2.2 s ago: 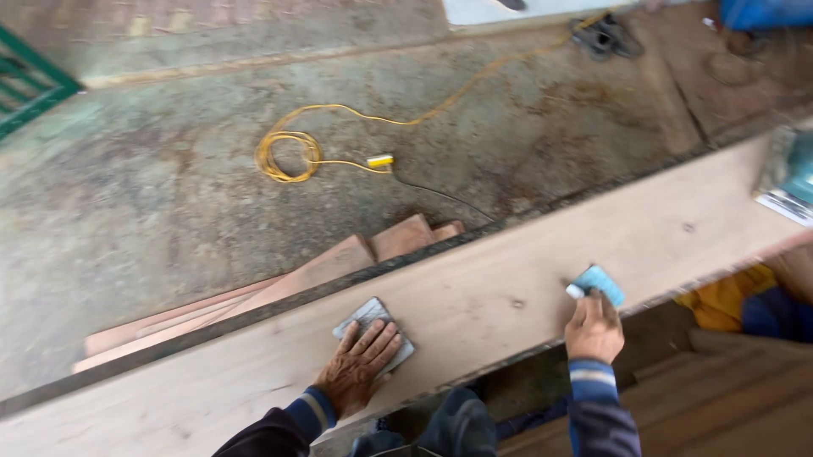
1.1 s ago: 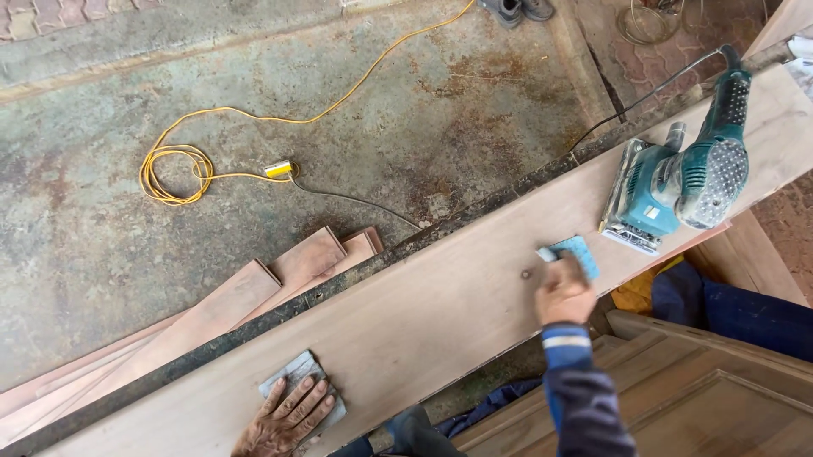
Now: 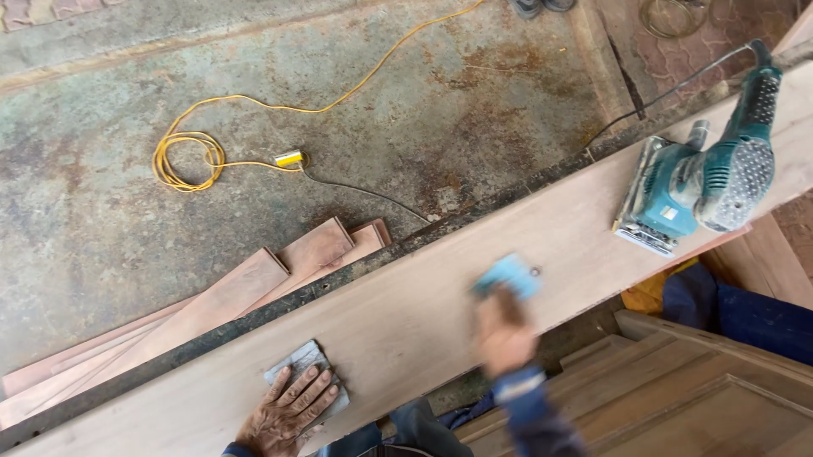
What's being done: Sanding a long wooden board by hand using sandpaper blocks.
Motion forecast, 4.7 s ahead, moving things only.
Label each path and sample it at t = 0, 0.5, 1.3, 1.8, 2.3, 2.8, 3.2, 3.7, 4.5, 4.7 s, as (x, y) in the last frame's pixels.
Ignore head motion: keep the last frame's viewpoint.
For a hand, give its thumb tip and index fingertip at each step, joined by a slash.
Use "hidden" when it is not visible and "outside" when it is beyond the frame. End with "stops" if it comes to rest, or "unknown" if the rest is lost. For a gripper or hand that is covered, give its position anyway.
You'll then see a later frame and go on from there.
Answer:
grey sandpaper pad: (306, 380) (305, 376) (304, 371) (439, 318) (331, 350) (280, 362) (286, 365) stops
light blue sandpaper piece: (508, 278) (531, 292) (577, 271) (597, 271) (525, 296) (504, 301) (552, 244) (553, 250) (565, 236) (487, 257)
left hand: (322, 430)/(335, 389) (321, 423)/(333, 382) (319, 417)/(333, 377) (449, 362)/(473, 331) (348, 397)/(361, 356) (301, 406)/(309, 367) (309, 406)/(312, 370) stops
right hand: (487, 300)/(489, 293) (513, 308)/(523, 303) (556, 285)/(555, 297) (577, 291)/(577, 287) (517, 311)/(521, 301) (482, 313)/(484, 313) (510, 267)/(508, 264) (521, 261)/(521, 268) (527, 261)/(524, 259) (467, 276)/(467, 269)

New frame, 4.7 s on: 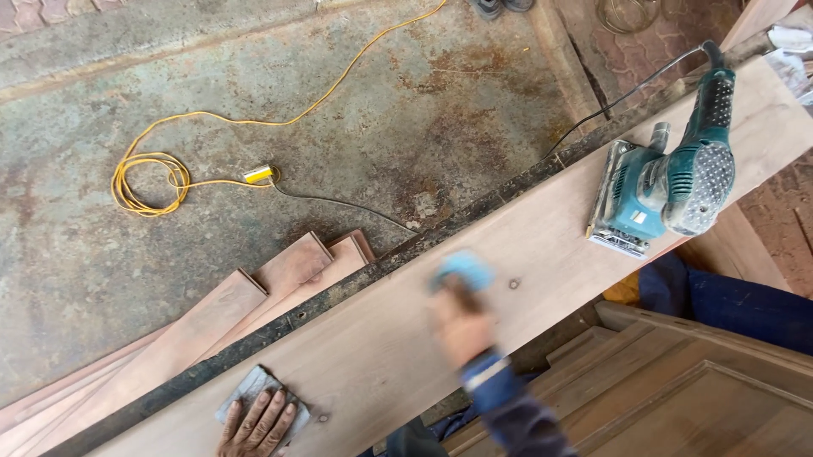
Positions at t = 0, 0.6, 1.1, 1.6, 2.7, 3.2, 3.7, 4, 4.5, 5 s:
grey sandpaper pad: (263, 406) (306, 387) (438, 333) (367, 358) outside outside outside outside outside outside
light blue sandpaper piece: (462, 272) (465, 289) (556, 245) (485, 318) (378, 395) outside outside outside outside outside
left hand: (292, 446)/(292, 407) (333, 425)/(339, 380) (443, 377)/(463, 339) (371, 405)/(387, 373) outside outside outside outside outside outside
right hand: (444, 293)/(443, 285) (458, 307)/(460, 304) (539, 269)/(543, 274) (464, 344)/(472, 341) (359, 415)/(358, 412) outside outside outside outside outside

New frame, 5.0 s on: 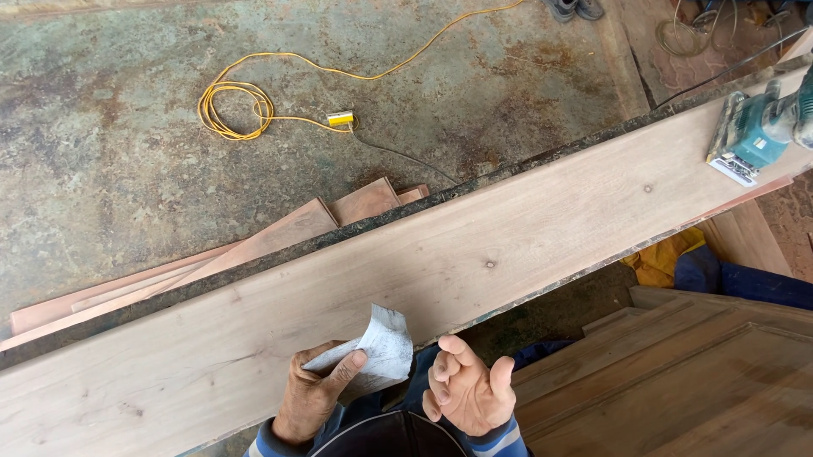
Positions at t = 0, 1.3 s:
grey sandpaper pad: (335, 363) (295, 317)
light blue sandpaper piece: (386, 344) (528, 264)
left hand: (361, 359)/(368, 356) (316, 342)/(318, 307)
right hand: (512, 355)/(442, 337) (503, 282)/(508, 275)

